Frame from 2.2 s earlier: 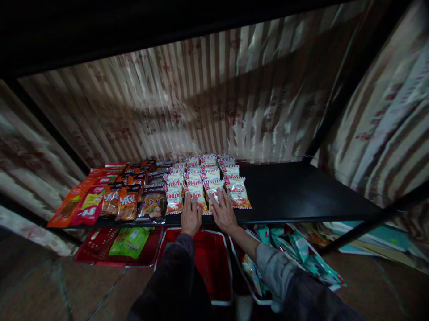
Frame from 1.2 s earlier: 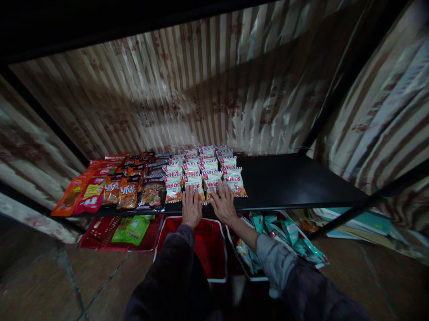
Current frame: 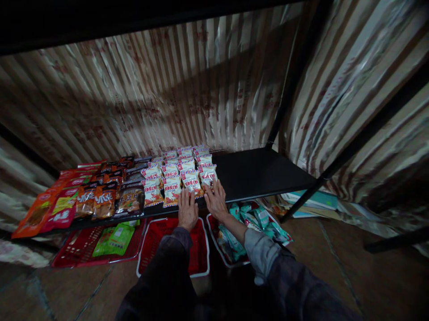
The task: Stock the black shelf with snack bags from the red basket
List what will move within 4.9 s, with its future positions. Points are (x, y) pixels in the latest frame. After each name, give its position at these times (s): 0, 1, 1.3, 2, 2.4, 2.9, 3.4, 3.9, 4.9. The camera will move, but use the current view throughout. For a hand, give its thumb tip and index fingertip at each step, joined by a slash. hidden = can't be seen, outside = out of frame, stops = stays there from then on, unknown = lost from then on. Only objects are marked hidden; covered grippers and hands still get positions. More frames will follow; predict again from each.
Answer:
left hand: (195, 204)/(195, 191) (177, 196)/(172, 185) (176, 196)/(170, 185) (175, 195)/(170, 185) (177, 195)/(169, 185) (176, 209)/(173, 197) (176, 211)/(176, 200) stops
right hand: (207, 195)/(204, 185) (179, 195)/(177, 186) (174, 192)/(174, 185) (173, 193)/(171, 184) (182, 197)/(180, 188) (195, 198)/(194, 187) (190, 197)/(188, 184) (191, 195)/(187, 183) (196, 192)/(191, 179)

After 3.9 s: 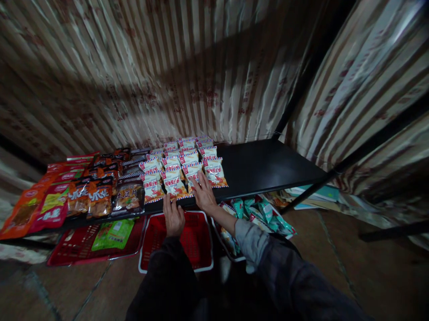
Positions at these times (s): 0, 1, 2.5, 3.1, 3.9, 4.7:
left hand: (178, 207)/(177, 198) (177, 207)/(177, 198) (195, 207)/(193, 193) (206, 216)/(208, 204) (154, 180)/(145, 173) (161, 174)/(145, 167)
right hand: (195, 190)/(190, 178) (201, 188)/(196, 174) (214, 189)/(213, 175) (213, 209)/(209, 195) (198, 205)/(195, 191) (201, 201)/(197, 188)

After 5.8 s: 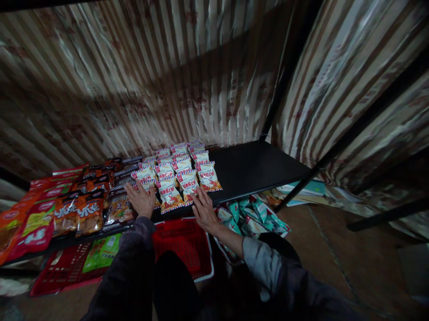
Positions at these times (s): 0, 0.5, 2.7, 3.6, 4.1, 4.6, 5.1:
white snack bag with striped edges: hidden hidden (227, 239) (233, 239) (232, 239) (234, 237) (235, 222)
left hand: (150, 187)/(137, 180) (208, 225)/(212, 217) (221, 239)/(223, 230) (216, 223)/(214, 219) (219, 218)/(216, 221) (224, 217)/(223, 218) (232, 230)/(225, 219)
right hand: (195, 206)/(191, 194) (218, 223)/(212, 211) (243, 232)/(235, 219) (239, 238)/(234, 225) (240, 232)/(232, 224) (238, 216)/(237, 220) (245, 205)/(243, 209)

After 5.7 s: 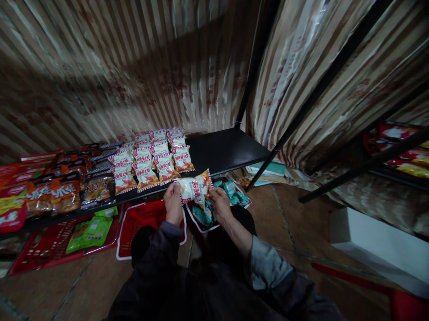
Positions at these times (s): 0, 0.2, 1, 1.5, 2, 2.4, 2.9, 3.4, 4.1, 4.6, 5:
left hand: (181, 182)/(181, 184) (177, 178)/(178, 181) (179, 176)/(180, 179) (179, 178)/(179, 178) (174, 171)/(173, 174) (177, 173)/(175, 174) (184, 174)/(182, 173) (199, 189)/(199, 186) (191, 187)/(191, 184) stops
right hand: (210, 189)/(211, 191) (207, 192)/(207, 189) (210, 183)/(209, 184) (213, 181)/(213, 183) (209, 184)/(207, 187) (211, 181)/(206, 183) (201, 181)/(198, 181) (206, 175)/(204, 176) (204, 175)/(200, 174) (200, 181)/(197, 179) (200, 180)/(197, 179)

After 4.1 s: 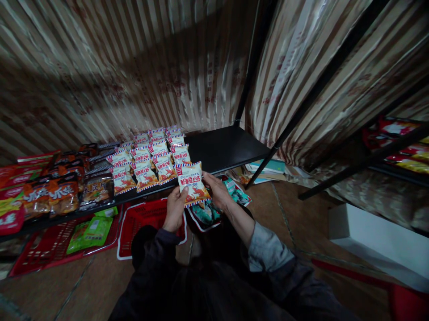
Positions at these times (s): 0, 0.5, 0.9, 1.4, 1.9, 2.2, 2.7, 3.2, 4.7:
white snack bag with striped edges: (192, 183) (188, 183) (189, 183) (191, 183) (185, 178) (185, 178) (197, 173) (199, 176) (198, 184)
left hand: (189, 187)/(190, 184) (187, 187)/(186, 184) (188, 187)/(188, 185) (190, 187)/(190, 186) (188, 184)/(186, 184) (187, 185)/(182, 180) (191, 188)/(194, 179) (186, 179)/(185, 174) (178, 171)/(175, 171)
right hand: (203, 174)/(199, 174) (199, 180)/(196, 178) (199, 179)/(196, 178) (198, 179)/(197, 177) (196, 184)/(192, 177) (195, 185)/(191, 175) (199, 183)/(198, 172) (205, 182)/(202, 176) unknown

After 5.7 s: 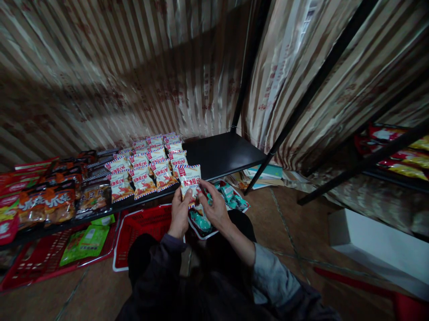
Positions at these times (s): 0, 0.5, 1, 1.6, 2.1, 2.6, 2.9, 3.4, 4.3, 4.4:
white snack bag with striped edges: (191, 185) (200, 191) (203, 192) (199, 195) (188, 191) (189, 189) (198, 191) (203, 175) (206, 156) (205, 154)
left hand: (192, 189)/(188, 183) (196, 197)/(194, 187) (200, 201)/(199, 194) (197, 196)/(196, 193) (186, 189)/(186, 188) (183, 186)/(183, 186) (189, 183)/(190, 185) (198, 169)/(199, 171) unknown
right hand: (200, 194)/(199, 181) (207, 175)/(206, 177) (208, 175)/(210, 176) (202, 175)/(204, 178) (198, 187)/(198, 182) (199, 195)/(196, 188) (205, 198)/(203, 192) (214, 176)/(213, 169) (209, 155)/(211, 151) (209, 154)/(211, 150)

